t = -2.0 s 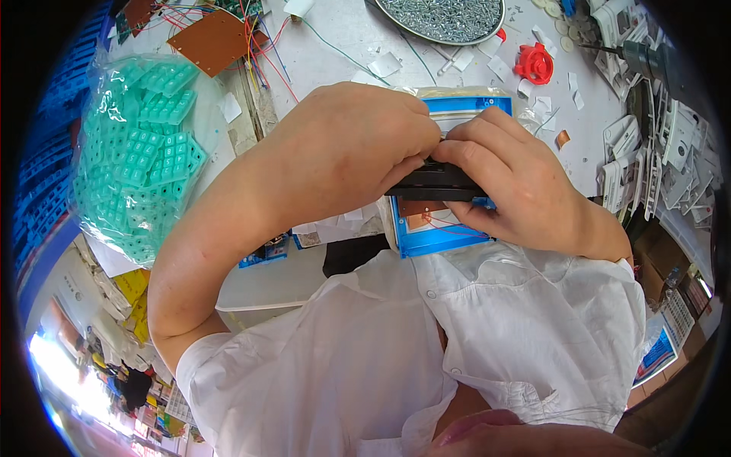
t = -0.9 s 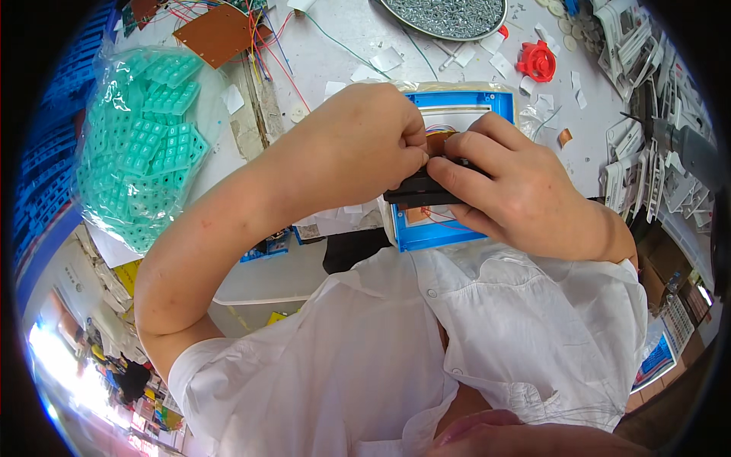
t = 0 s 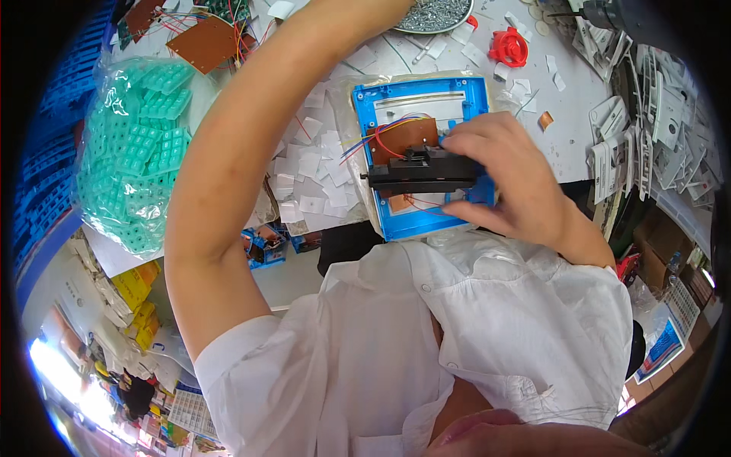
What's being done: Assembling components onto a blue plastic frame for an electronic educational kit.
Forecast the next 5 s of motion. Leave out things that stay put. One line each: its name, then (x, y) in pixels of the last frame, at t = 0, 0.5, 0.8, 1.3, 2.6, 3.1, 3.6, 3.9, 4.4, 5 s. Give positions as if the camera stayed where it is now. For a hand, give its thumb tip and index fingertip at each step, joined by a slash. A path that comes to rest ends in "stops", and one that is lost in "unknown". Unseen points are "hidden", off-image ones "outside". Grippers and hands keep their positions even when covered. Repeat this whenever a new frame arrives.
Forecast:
black plastic roller module: (423, 173) (433, 173) (433, 173) (433, 173) (415, 176) (422, 171) (410, 92) (438, 107) (428, 99) (417, 96)
gray electric screwdriver: (623, 16) (652, 64) (657, 206) (627, 278) (603, 203) (613, 134) hidden hidden hidden hidden
left hand: outside outside (427, 190)/(430, 184) (421, 199)/(421, 194) (404, 194)/(397, 158) (410, 183)/(403, 155) (375, 80)/(375, 67) (385, 133)/(369, 86) (374, 138)/(391, 126) (381, 142)/(399, 124)

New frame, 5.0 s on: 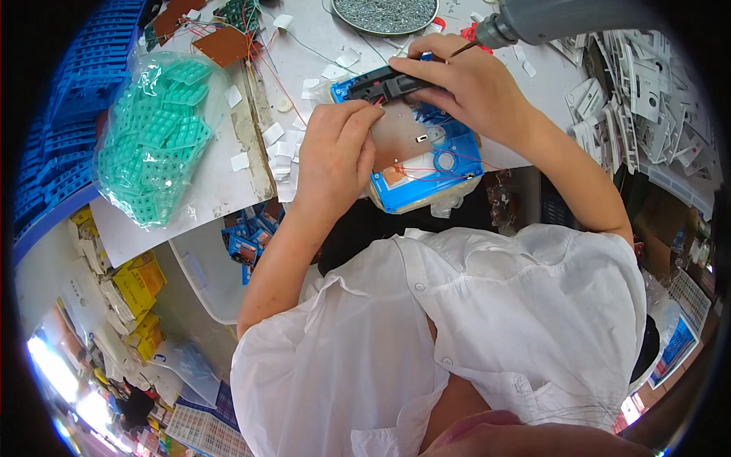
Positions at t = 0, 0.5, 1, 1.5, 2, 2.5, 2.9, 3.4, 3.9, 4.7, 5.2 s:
blue plastic frame with circuit board: (411, 139) (411, 139) (411, 139) (411, 139) (411, 139) (411, 139) (411, 139) (411, 139) (411, 139) (284, 210) (273, 305)
black plastic roller module: (388, 83) (395, 84) (407, 81) (407, 81) (407, 81) (407, 81) (407, 81) (417, 84) (412, 85) (218, 190) (249, 287)
gray electric screwdriver: (554, 17) (554, 17) (596, 6) (549, 14) (534, 18) (607, 40) (634, 65) (601, 38) (562, 21) hidden hidden
left hand: (364, 130)/(376, 110) (357, 130)/(376, 97) (376, 6)/(366, 3) outside (381, 5)/(371, 3) (421, 57)/(414, 46) (423, 111)/(423, 106) (408, 104)/(407, 81) (401, 105)/(403, 82) (235, 198)/(198, 171) (254, 295)/(242, 277)

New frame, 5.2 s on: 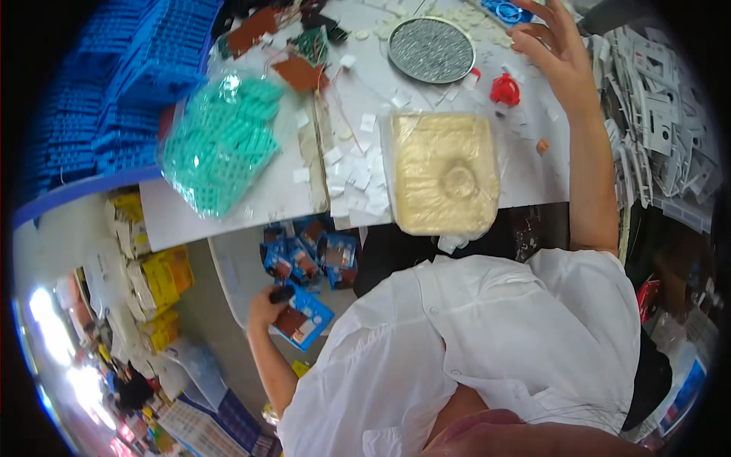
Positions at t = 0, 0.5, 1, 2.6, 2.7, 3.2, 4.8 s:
blue plastic wheel knob: hidden hidden hidden outside (399, 20) (448, 204) (458, 174)
left hand: (283, 303)/(276, 285) (323, 285)/(317, 285) (341, 263)/(340, 251) (407, 203)/(410, 185) (394, 148)/(389, 122) (439, 203)/(438, 194) (449, 229)/(458, 182)
right hand: (519, 37)/outside outside outside outside (407, 22)/(411, 2) (473, 193)/(483, 185) unknown

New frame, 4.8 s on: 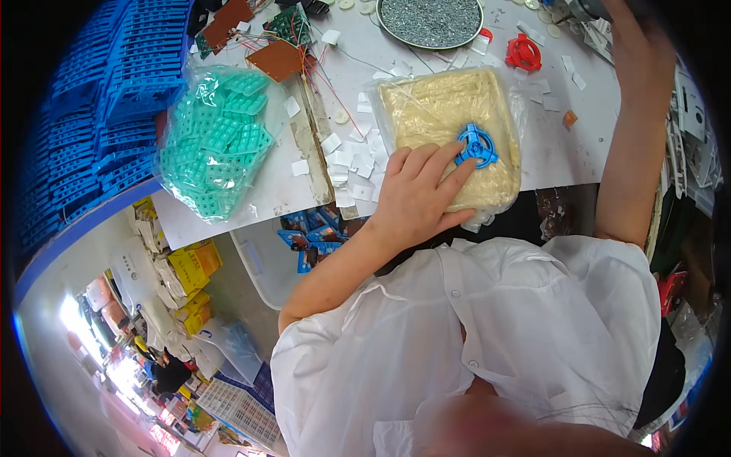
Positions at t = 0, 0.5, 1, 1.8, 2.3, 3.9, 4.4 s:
blue plastic frame with empty keypad grid: hidden hidden hidden hidden hidden (169, 164) (348, 147)
left hand: (465, 213)/(472, 164) (436, 187)/(452, 163) (451, 185)/(462, 157) (450, 177)/(461, 154) (446, 178)/(458, 155) (103, 192)/(102, 175) (217, 147)/(245, 105)

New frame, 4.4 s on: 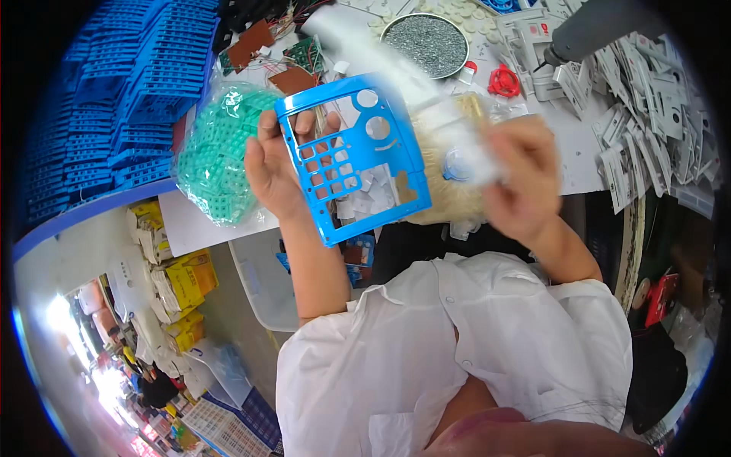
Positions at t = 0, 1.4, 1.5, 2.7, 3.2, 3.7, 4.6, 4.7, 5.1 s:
blue plastic frame with empty keypad grid: (352, 158) (386, 148) (386, 148) (376, 148) (398, 198) (444, 157) (443, 156) (438, 154) (437, 158)
white printed faceplate: (405, 94) (376, 177) (376, 177) (372, 171) (387, 204) (444, 161) (443, 158) (438, 156) (437, 160)
left hand: (243, 147)/(270, 115) (340, 190)/(303, 156) (337, 195)/(298, 161) (322, 193)/(313, 161) (282, 158)/(347, 139) (413, 180)/(372, 126) (413, 180)/(385, 133) (409, 174)/(384, 130) (405, 186)/(398, 147)
right hand: (475, 168)/(468, 137) (426, 192)/(410, 134) (427, 193)/(409, 134) (422, 195)/(413, 158) (480, 178)/(471, 152) (479, 177)/(495, 108) (475, 167)/(474, 134) (472, 164)/(470, 130) (473, 174)/(468, 135)

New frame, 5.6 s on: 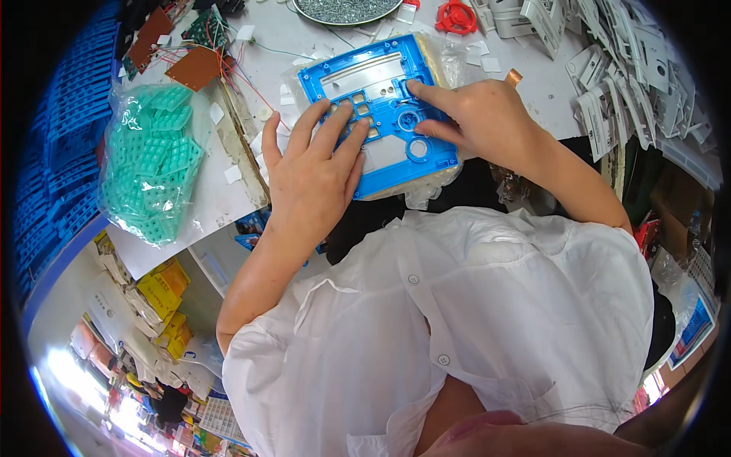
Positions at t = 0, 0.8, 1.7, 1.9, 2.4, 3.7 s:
left hand: (354, 155)/(363, 126) (310, 32)/(300, 26) (321, 78)/(316, 75) (329, 78)/(323, 76) (346, 106)/(360, 122) (383, 150)/(389, 126)
right hand: (425, 129)/(412, 84) (565, 24)/(558, 8) outside outside (415, 26)/(404, 14) (432, 127)/(438, 123)

